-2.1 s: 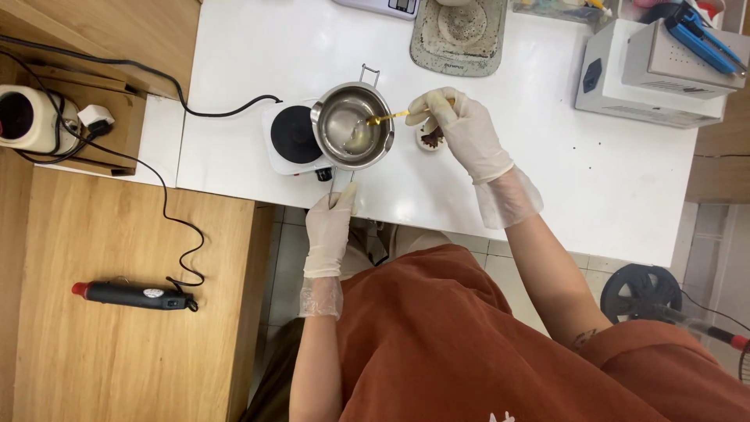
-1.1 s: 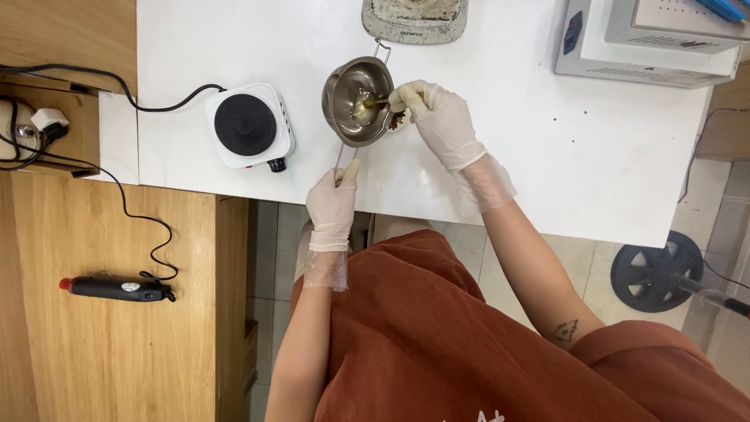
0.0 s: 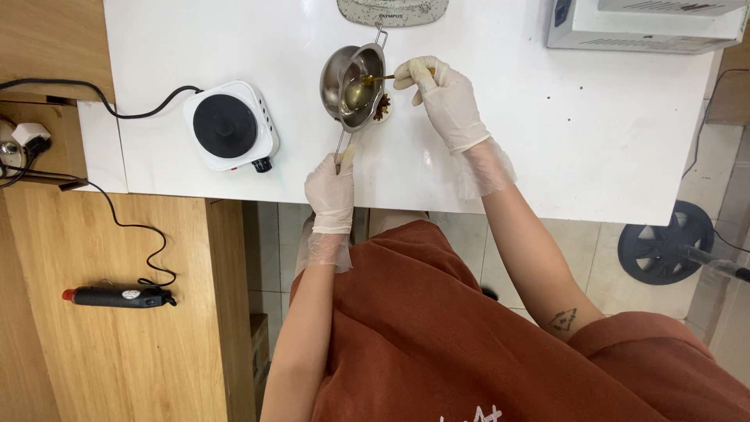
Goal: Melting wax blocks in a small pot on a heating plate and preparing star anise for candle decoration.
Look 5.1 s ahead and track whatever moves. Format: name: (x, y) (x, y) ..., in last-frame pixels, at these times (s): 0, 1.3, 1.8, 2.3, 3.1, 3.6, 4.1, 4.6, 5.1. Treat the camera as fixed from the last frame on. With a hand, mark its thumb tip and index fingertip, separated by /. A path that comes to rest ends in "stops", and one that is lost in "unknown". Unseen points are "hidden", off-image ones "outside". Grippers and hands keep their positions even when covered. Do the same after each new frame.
small gold spoon: (390, 77) (393, 78) (392, 79) (393, 79) (394, 79) (397, 76) (396, 77) (396, 73) (392, 62)
left hand: (353, 152)/(344, 164) (348, 153)/(341, 165) (348, 152)/(341, 165) (349, 150)/(340, 167) (349, 149)/(341, 164) (350, 151)/(340, 165) (347, 148)/(340, 164) (347, 149)/(340, 158) (341, 141)/(336, 163)
right hand: (411, 63)/(398, 76) (414, 65)/(400, 78) (414, 66)/(400, 79) (413, 65)/(399, 78) (415, 66)/(400, 79) (424, 66)/(406, 78) (423, 67)/(406, 77) (421, 61)/(404, 73) (415, 45)/(400, 60)

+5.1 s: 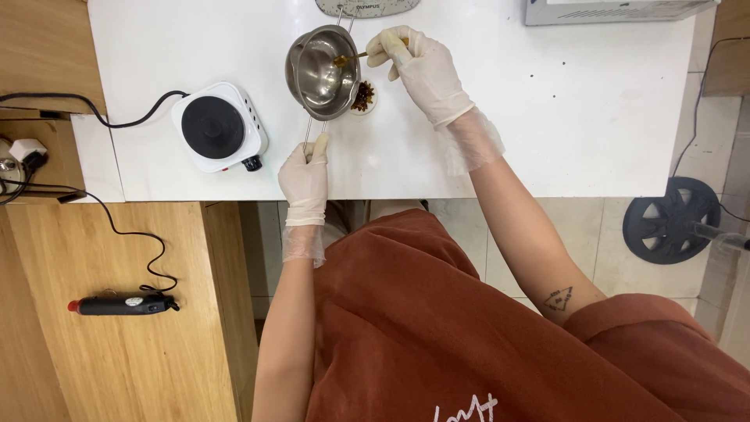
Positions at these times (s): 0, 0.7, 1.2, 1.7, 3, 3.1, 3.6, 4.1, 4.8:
small steel melting pot: (323, 73) (326, 64) (335, 66) (340, 67) (347, 64) stops
small gold spoon: (364, 54) (369, 54) (373, 53) (374, 53) (390, 39) (390, 44) (387, 44) (388, 55) (390, 47)
left hand: (326, 138)/(324, 160) (326, 132)/(317, 147) stops
right hand: (384, 35)/(372, 51) (390, 37)/(376, 52) (394, 37)/(380, 54) (395, 39)/(380, 53) (411, 30)/(392, 40) (408, 31)/(390, 40) (409, 24)/(393, 41) (410, 33)/(399, 48) (413, 26)/(397, 44)

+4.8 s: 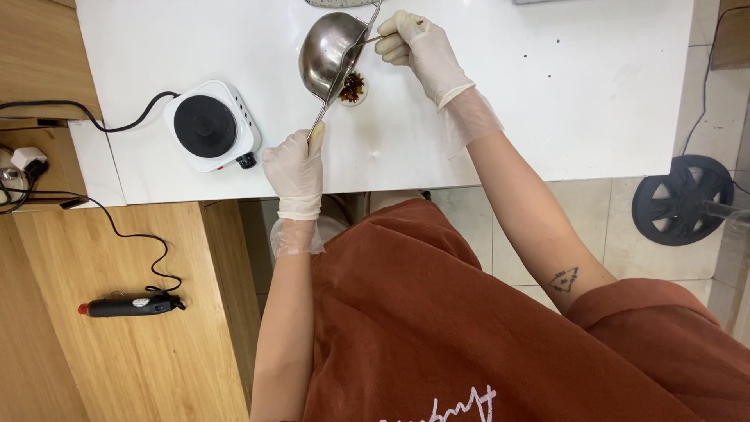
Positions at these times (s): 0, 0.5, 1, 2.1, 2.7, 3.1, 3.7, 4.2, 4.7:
small gold spoon: (376, 39) (376, 43) (380, 55) (381, 54) (380, 59) (382, 63) (384, 65) (385, 69) (387, 57)
right hand: (398, 15)/(384, 34) (393, 25)/(381, 40) (406, 28)/(398, 46) (409, 29)/(404, 48) (409, 34)/(399, 51) (415, 33)/(406, 54) (417, 36)/(410, 55) (415, 44)/(409, 61) (422, 33)/(405, 51)

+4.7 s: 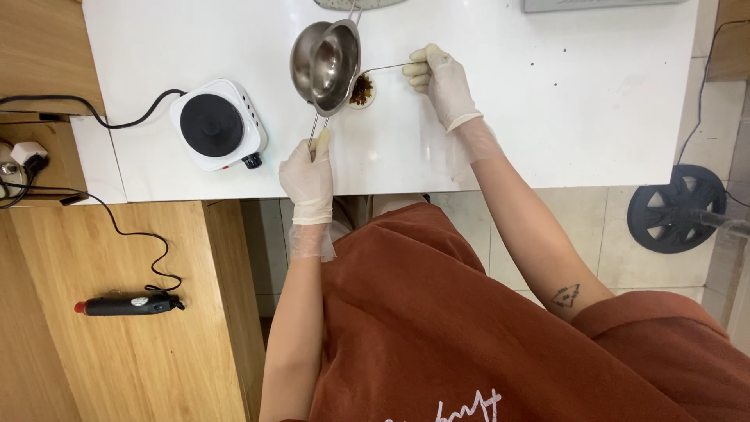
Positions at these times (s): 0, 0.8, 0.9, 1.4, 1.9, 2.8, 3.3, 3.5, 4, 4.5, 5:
small steel melting pot: (326, 66) (227, 117) (215, 123) (203, 122) (208, 116) (224, 138) stops
small gold spoon: (390, 66) (270, 127) (252, 133) (235, 133) stops
yellow-handled craft knife: hidden hidden hidden outside outside outside outside outside outside (419, 64) (399, 59)
left hand: (327, 134)/(321, 149) (262, 170)/(274, 187) (252, 174)/(265, 193) (245, 168)/(261, 183) (253, 166)/(270, 169) unknown
right hand: (430, 44)/(412, 61) (284, 122)/(272, 121) (268, 140)/(259, 136) (346, 173)/(337, 175) (391, 127)/(381, 130) outside outside outside outside (428, 53)/(425, 43) (398, 49)/(399, 39)

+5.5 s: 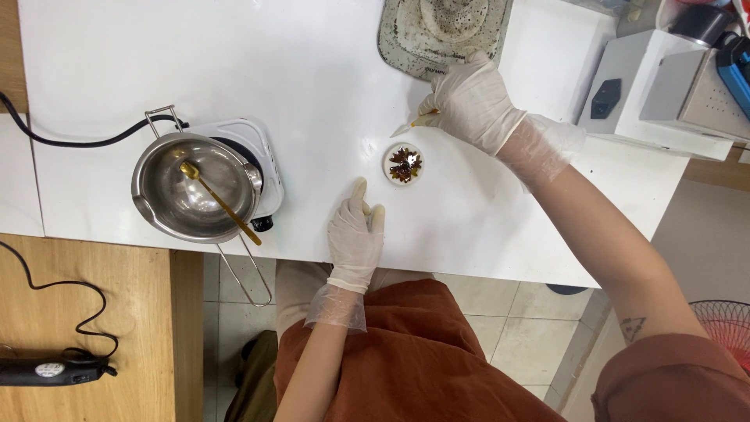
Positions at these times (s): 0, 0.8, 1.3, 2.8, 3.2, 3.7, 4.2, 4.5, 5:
small steel melting pot: (196, 188) (196, 188) (196, 188) (187, 132) (182, 135) (192, 129) (196, 132) (197, 143) (211, 210)
yellow-handled craft knife: (417, 122) (419, 127) (451, 125) (253, 152) (257, 152) (282, 155) (439, 172) (467, 177) (480, 176)
left hand: (380, 211)/(360, 182) (379, 211)/(360, 180) (377, 210)/(359, 179) (218, 220)/(251, 218) (212, 223)/(246, 222) (215, 218)/(249, 221) (219, 219)/(252, 221) (222, 231)/(242, 222) (322, 311)/(298, 292)
right hand: (421, 127)/(429, 112) (425, 134)/(433, 117) (461, 131)/(472, 116) (256, 186)/(248, 170) (256, 181)/(261, 168) (286, 186)/(275, 170) (431, 213)/(441, 195) (475, 215)/(469, 207) (487, 198)/(486, 187)

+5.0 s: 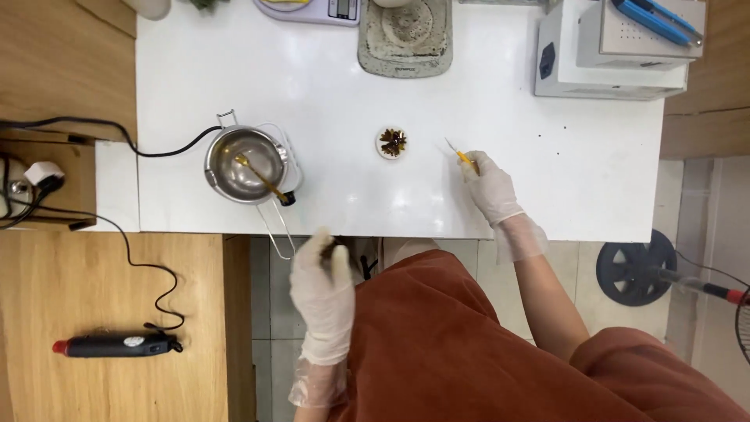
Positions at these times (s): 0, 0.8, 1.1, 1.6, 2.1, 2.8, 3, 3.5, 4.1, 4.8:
yellow-handled craft knife: (463, 156) (445, 147) (441, 130) (416, 121) (413, 123) (409, 132) stops
left hand: (335, 248)/(315, 231) (392, 206)/(358, 176) (393, 206)/(361, 177) (397, 208)/(365, 178) (398, 210)/(366, 180) stops
right hand: (464, 163)/(465, 159) (442, 152)/(443, 145) (441, 136)/(441, 128) (423, 123)/(419, 112) (418, 121)/(416, 115) (419, 133)/(413, 124) stops

